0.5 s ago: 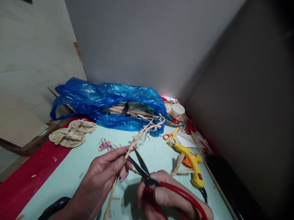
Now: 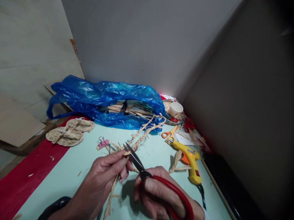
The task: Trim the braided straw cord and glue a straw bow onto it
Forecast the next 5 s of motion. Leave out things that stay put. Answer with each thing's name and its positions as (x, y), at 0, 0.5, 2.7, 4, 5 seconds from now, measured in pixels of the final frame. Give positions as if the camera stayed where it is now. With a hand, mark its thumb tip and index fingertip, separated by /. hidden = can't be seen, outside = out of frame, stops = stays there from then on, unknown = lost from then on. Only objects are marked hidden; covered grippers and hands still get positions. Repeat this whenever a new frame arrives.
red-handled scissors: (146, 175) (156, 171) (154, 181) (155, 167) (143, 167)
braided straw cord: (129, 152) (129, 152) (128, 155) (128, 153) (132, 158)
left hand: (133, 159)/(134, 165) (127, 155)/(132, 148) (130, 164)/(123, 133) (126, 157)/(127, 150) (131, 166)/(131, 162)
right hand: (146, 179)/(137, 202) (156, 178)/(145, 188) (161, 179)/(152, 211) (150, 185)/(149, 184) (150, 177)/(142, 156)

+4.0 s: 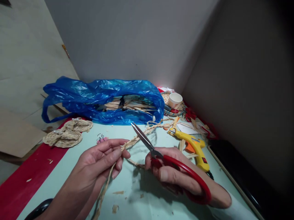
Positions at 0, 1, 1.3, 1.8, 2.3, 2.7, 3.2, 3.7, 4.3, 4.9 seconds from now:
red-handled scissors: (157, 155) (145, 159) (145, 160) (148, 157) (157, 146) (150, 152) (151, 155) (151, 155) (150, 154) (184, 133)
braided straw cord: (127, 145) (132, 149) (131, 149) (132, 149) (133, 149) (130, 147) (133, 147) (133, 147) (129, 153) (145, 155)
left hand: (126, 150)/(126, 143) (132, 158)/(132, 153) (131, 157)/(129, 151) (129, 152)/(130, 151) (128, 152)/(126, 149) (126, 152)/(124, 145) (124, 156)/(124, 148) (128, 157)/(123, 153) (128, 153)/(126, 146) (140, 163)/(137, 170)
right hand: (153, 173)/(153, 174) (154, 169)/(144, 148) (154, 166)/(145, 146) (156, 159)/(149, 149) (161, 155)/(154, 151) (151, 162)/(149, 152) (158, 160)/(151, 148) (157, 156)/(152, 146) (158, 156)/(151, 149) (163, 140)/(168, 134)

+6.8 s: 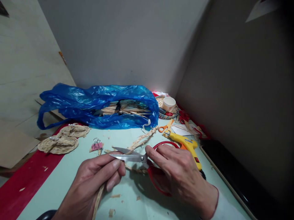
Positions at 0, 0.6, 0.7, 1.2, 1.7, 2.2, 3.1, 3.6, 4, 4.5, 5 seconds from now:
red-handled scissors: (145, 159) (174, 135) (173, 134) (165, 138) (166, 146) (161, 139) (146, 155) (150, 152) (151, 151) (149, 152) (148, 152)
braided straw cord: (130, 150) (142, 156) (143, 157) (141, 156) (134, 154) (143, 160) (122, 138) (117, 140) (117, 140) (122, 141) (121, 143)
left hand: (126, 161)/(125, 163) (136, 169)/(135, 177) (140, 169)/(138, 180) (143, 169)/(136, 174) (127, 164)/(127, 160) (143, 172)/(139, 179) (117, 149)/(120, 147) (111, 153)/(115, 148) (112, 154)/(117, 146) (118, 155)/(121, 147) (116, 155)/(119, 146)
right hand: (152, 161)/(145, 152) (154, 141)/(162, 135) (153, 144)/(162, 136) (145, 151)/(153, 141) (149, 152)/(156, 141) (144, 157)/(153, 142) (154, 164)/(147, 149) (154, 160)/(149, 144) (155, 157)/(151, 143) (156, 153)/(149, 143) (157, 152)/(149, 145)

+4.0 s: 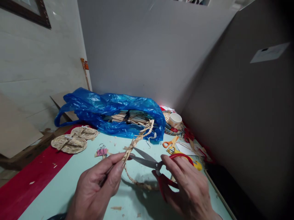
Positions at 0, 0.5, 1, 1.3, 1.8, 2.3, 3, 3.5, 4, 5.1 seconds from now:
red-handled scissors: (159, 166) (156, 167) (156, 166) (156, 167) (156, 172) (153, 174) (163, 162) (156, 163) (155, 168) (154, 172)
braided straw cord: (130, 150) (133, 151) (132, 153) (130, 153) (132, 159) (136, 161) (135, 158) (133, 163) (136, 160) (139, 156)
left hand: (125, 162)/(128, 155) (129, 165)/(130, 157) (127, 164)/(129, 156) (128, 160)/(132, 159) (130, 167)/(132, 161) (137, 173)/(135, 169) (132, 164)/(132, 164) (133, 167)/(129, 164) (135, 167)/(134, 163) (140, 173)/(138, 182)
right hand: (161, 172)/(159, 158) (163, 169)/(158, 158) (164, 168)/(157, 159) (160, 174)/(156, 160) (158, 179)/(154, 160) (160, 173)/(154, 162) (160, 168)/(159, 165) (154, 172)/(154, 168) (157, 177)/(154, 163) (161, 175)/(155, 165)

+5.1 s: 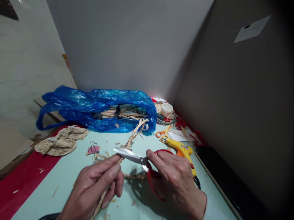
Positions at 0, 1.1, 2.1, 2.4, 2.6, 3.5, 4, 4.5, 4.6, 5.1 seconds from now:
red-handled scissors: (145, 161) (162, 145) (170, 135) (169, 136) (180, 133) (146, 161) (146, 160) (145, 160) (146, 159) (169, 140)
braided straw cord: (126, 148) (141, 166) (142, 162) (140, 160) (133, 156) (125, 149) (127, 149) (125, 149) (125, 148) (145, 162)
left hand: (127, 164)/(127, 174) (139, 175)/(134, 178) (133, 168)/(136, 180) (133, 166)/(134, 178) (125, 160)/(129, 168) (122, 158)/(122, 179) (125, 160)/(124, 177) (124, 158)/(120, 176) (123, 158)/(122, 171) (135, 176)/(136, 171)
right hand: (152, 163)/(145, 155) (146, 158)/(149, 146) (156, 140)/(159, 134) (157, 138)/(159, 135) (165, 136)/(169, 132) (154, 161)/(146, 148) (154, 160)/(146, 148) (154, 159)/(146, 150) (155, 158)/(147, 150) (154, 142)/(158, 140)

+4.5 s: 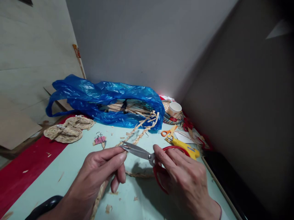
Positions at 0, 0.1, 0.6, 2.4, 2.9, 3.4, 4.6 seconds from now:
red-handled scissors: (152, 158) (153, 156) (180, 140) hidden hidden (167, 162) (171, 145)
braided straw cord: (133, 144) (133, 143) (152, 159) (146, 120) (148, 121) (141, 129) (144, 138)
left hand: (131, 152)/(127, 170) (130, 153)/(129, 165) (141, 172)/(141, 167) (143, 127)/(146, 120) (145, 128)/(151, 121) (139, 136)/(140, 130) (140, 139)/(141, 134)
right hand: (162, 157)/(154, 148) (163, 157)/(155, 147) (165, 140)/(166, 139) unknown

